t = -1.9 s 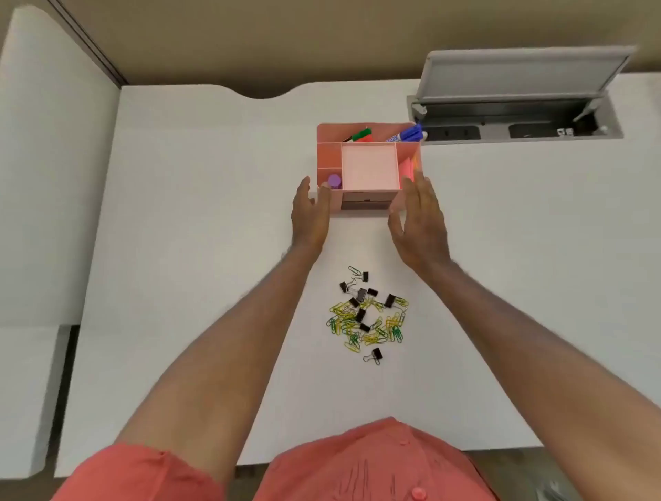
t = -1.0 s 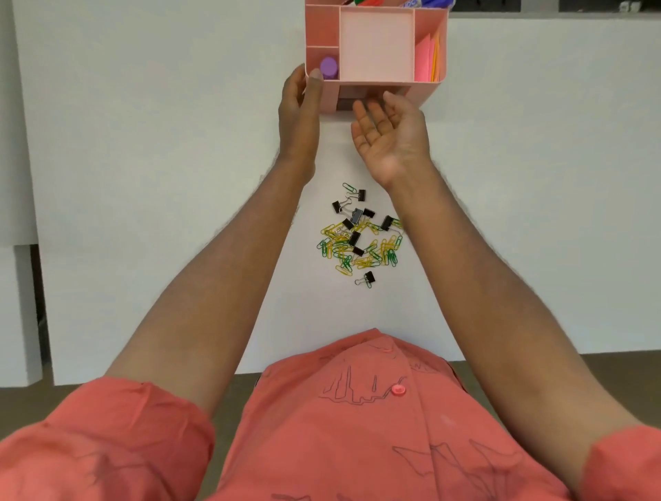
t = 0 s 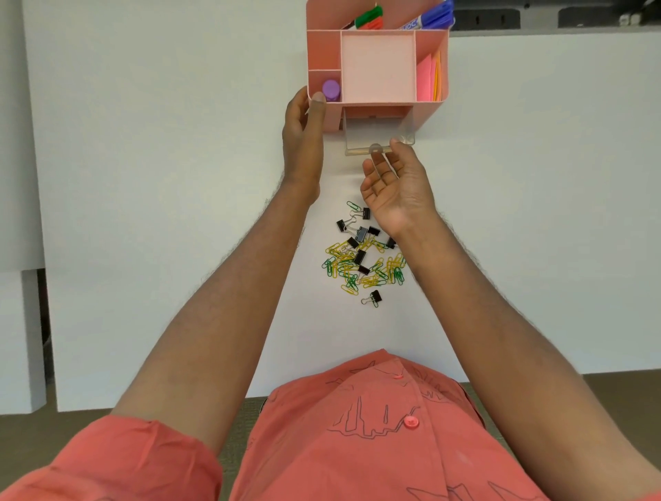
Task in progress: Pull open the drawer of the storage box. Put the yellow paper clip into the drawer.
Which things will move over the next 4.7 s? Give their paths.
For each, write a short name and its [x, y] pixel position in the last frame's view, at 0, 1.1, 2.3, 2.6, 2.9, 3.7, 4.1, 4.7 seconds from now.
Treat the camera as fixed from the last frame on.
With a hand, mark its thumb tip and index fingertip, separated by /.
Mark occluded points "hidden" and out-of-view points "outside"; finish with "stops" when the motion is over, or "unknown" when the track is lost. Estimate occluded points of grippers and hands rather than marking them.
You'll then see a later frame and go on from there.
bunch of yellow and green paper clips: [335, 264] [335, 264] [340, 262] [338, 259] [334, 252] [354, 118] [370, 121] [359, 131]
bunch of yellow and green paper clips: [395, 272] [395, 272] [392, 270] [394, 267] [394, 251] [381, 141] stops
left hand: [322, 99]/[319, 92] [328, 196]/[320, 175] [337, 267]/[338, 266] [334, 262]/[336, 264] [326, 259]/[334, 251] [343, 128]/[357, 113] [365, 117]/[378, 109] [350, 296]/[334, 255]
right hand: [385, 143]/[382, 151] [421, 208]/[424, 202] [396, 276]/[390, 272] [400, 272]/[391, 269] [396, 253]/[391, 246] [409, 124]/[390, 121] [429, 200]/[415, 194] [373, 289]/[388, 255]

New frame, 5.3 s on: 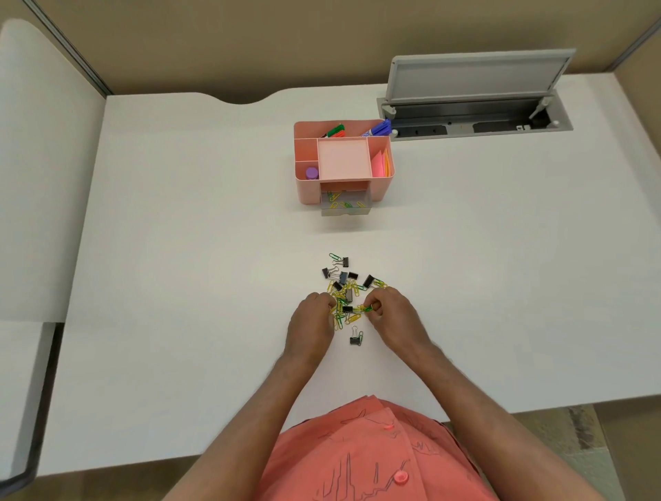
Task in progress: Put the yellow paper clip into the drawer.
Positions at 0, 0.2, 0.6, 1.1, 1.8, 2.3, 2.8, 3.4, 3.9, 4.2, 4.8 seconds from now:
bunch of yellow and green paper clips: [333, 308] [331, 308] [323, 300] [319, 215] [340, 194] hidden hidden hidden hidden hidden hidden
bunch of yellow and green paper clips: [366, 308] [367, 306] [368, 258] [344, 198] [349, 198] hidden hidden hidden hidden hidden hidden
bunch of yellow and green paper clips: hidden hidden hidden hidden [335, 316] [335, 316] [336, 312] [338, 308] [335, 303] stops
bunch of yellow and green paper clips: hidden hidden hidden hidden hidden hidden [359, 307] [356, 307] [367, 303] [382, 290] [372, 299]
black binder clip: [369, 281] [369, 281] [369, 281] [369, 281] [369, 281] [360, 281] [358, 285] [355, 280] stops
black binder clip: [347, 309] [347, 309] [347, 309] [347, 309] [347, 309] [347, 309] [347, 309] [350, 308] [361, 298] [367, 286] [362, 291]
left hand: [325, 316]/[334, 305] [322, 312]/[331, 308] [322, 309]/[328, 301] [316, 219]/[322, 211] [332, 206]/[335, 198] [340, 336]/[328, 303] [330, 315]/[331, 313] [338, 313]/[335, 307] [333, 309]/[331, 306] [333, 309]/[331, 308] [338, 306]/[336, 308]
right hand: [370, 313]/[366, 309] [370, 311]/[369, 308] [366, 269]/[369, 262] [359, 194]/[346, 194] [392, 255]/[385, 249] [356, 323]/[369, 291] [363, 311]/[356, 304] [352, 314]/[352, 303] [363, 305]/[369, 303] [383, 291]/[383, 291] [373, 304]/[372, 294]

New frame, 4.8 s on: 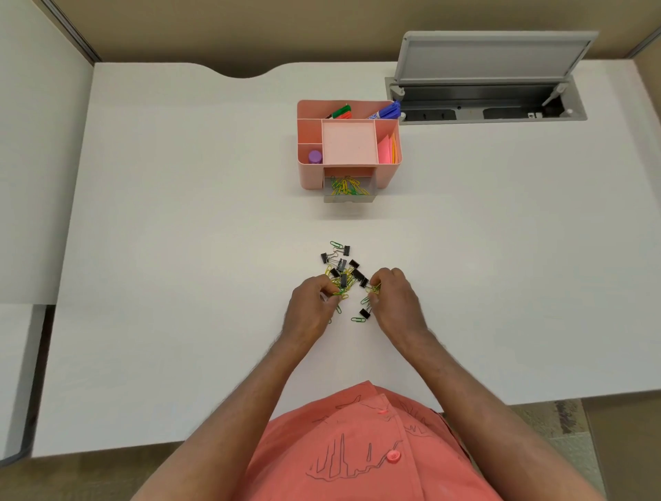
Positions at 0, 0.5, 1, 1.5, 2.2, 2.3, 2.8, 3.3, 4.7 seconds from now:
bunch of yellow and green paper clips: [338, 292] [348, 193] [347, 186] hidden hidden hidden hidden hidden hidden
bunch of yellow and green paper clips: [373, 289] [382, 284] [380, 208] [356, 182] [354, 186] hidden hidden hidden hidden
bunch of yellow and green paper clips: hidden [333, 307] [333, 307] [333, 307] [331, 293] [332, 293] [345, 304] [346, 300] [340, 300]
bunch of yellow and green paper clips: hidden hidden [373, 297] [373, 297] [375, 300] [375, 302] [375, 302] [373, 301] [363, 283]
left hand: [339, 297]/[337, 298] [345, 197]/[345, 194] [337, 203]/[337, 191] [331, 318]/[327, 276] [326, 291]/[327, 271] [328, 293]/[328, 276] [349, 317]/[348, 286] [341, 301]/[344, 299] [333, 304]/[338, 302]
right hand: [375, 295]/[374, 285] [386, 289]/[377, 284] [381, 213]/[373, 206] [377, 185]/[365, 178] [381, 313]/[377, 294] [382, 316]/[371, 294] [380, 309]/[374, 299] [380, 307]/[377, 302] [373, 302]/[367, 294]

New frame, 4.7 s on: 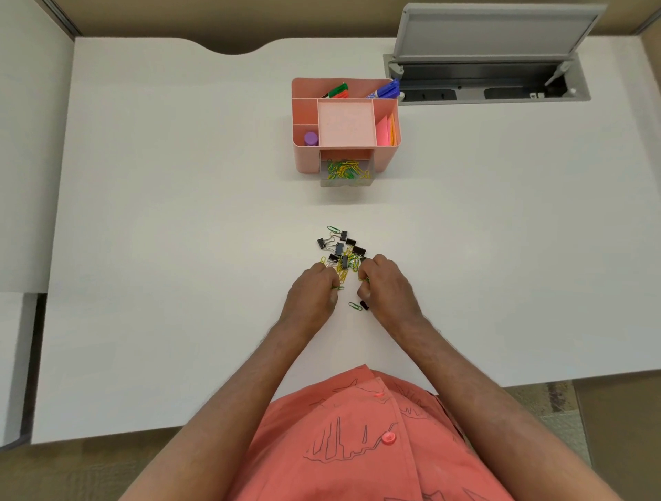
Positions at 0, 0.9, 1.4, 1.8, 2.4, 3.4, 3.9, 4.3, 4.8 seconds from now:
bunch of yellow and green paper clips: [338, 286] [332, 188] [349, 161] [346, 169] hidden hidden hidden hidden hidden
bunch of yellow and green paper clips: [360, 269] [347, 161] [356, 169] hidden hidden hidden hidden hidden hidden
bunch of yellow and green paper clips: hidden hidden hidden hidden [353, 262] [353, 276] [376, 270] [373, 269] [366, 274]
black binder clip: [344, 262] [344, 262] [344, 262] [344, 262] [385, 255] [399, 254] stops
left hand: [330, 290]/[335, 288] [331, 189]/[331, 187] [343, 162]/[343, 156] [326, 263]/[319, 249] [324, 271]/[325, 269] [327, 283]/[333, 279] [330, 280]/[332, 274] [332, 277]/[335, 274] [335, 279]/[339, 277]
right hand: [371, 287]/[365, 280] [361, 158]/[351, 154] [388, 212]/[379, 207] [352, 272]/[353, 253] [389, 267]/[391, 253] [353, 277]/[355, 274] [388, 287]/[385, 275] [368, 287]/[376, 265] [368, 278]/[369, 275]

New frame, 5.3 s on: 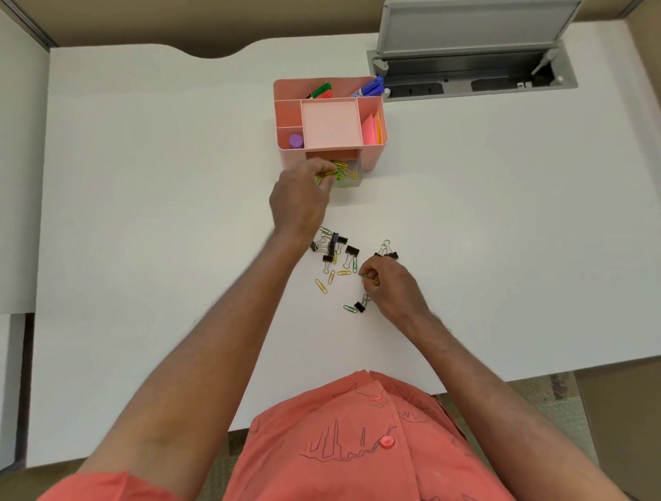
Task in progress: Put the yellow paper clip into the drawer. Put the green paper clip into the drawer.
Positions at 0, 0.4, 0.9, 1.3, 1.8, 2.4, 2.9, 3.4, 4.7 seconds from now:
bunch of yellow and green paper clips: [366, 275] [363, 242] [335, 163] [336, 169] hidden hidden hidden hidden hidden
black binder clip: [352, 251] [352, 251] [352, 251] [352, 251] [357, 256] [375, 246] [392, 237] stops
black binder clip: [327, 258] [327, 258] [327, 258] [327, 258] [331, 255] [304, 245] hidden hidden hidden
left hand: [332, 175]/[333, 167] [324, 183]/[328, 168] [328, 290]/[321, 269] [325, 282]/[324, 270] [327, 262]/[329, 254] [303, 251]/[308, 238] [314, 249]/[314, 242] [323, 253]/[326, 238] [314, 235]/[320, 230]
right hand: [368, 282]/[363, 275] [366, 245]/[361, 243] [345, 164]/[339, 159] [360, 223]/[350, 218] [369, 263]/[352, 253] [376, 249]/[364, 231] [345, 265]/[335, 252] [328, 265]/[342, 254] [358, 245]/[354, 237]

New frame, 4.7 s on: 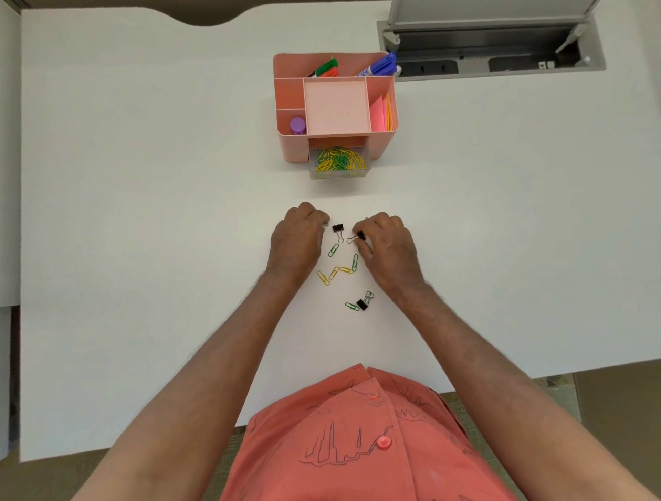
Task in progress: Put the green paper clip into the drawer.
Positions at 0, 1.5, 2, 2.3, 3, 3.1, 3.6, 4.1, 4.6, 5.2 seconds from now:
bunch of yellow and green paper clips: [333, 251] [338, 253] [332, 273] [330, 282] [338, 275] [337, 275] [330, 271] [324, 239] [340, 151] [339, 160]
bunch of yellow and green paper clips: hidden [395, 222] [372, 262] [348, 270] [351, 275] [352, 276] [360, 261] [339, 155] [344, 161] hidden
left hand: [316, 228]/[322, 222] [326, 257]/[331, 257] [323, 278]/[326, 275] [328, 296]/[329, 271] [323, 283]/[334, 269] [323, 284]/[333, 272] [329, 277]/[332, 268] [320, 243]/[327, 237] [333, 150]/[337, 143] [337, 292]/[334, 266]
right hand: [362, 240]/[358, 231] [398, 226]/[395, 226] [366, 263]/[363, 258] [342, 280]/[348, 267] [358, 283]/[348, 273] [361, 283]/[350, 274] [360, 256]/[351, 252] [354, 153]/[342, 147] [384, 224]/[373, 219] [365, 318]/[356, 293]

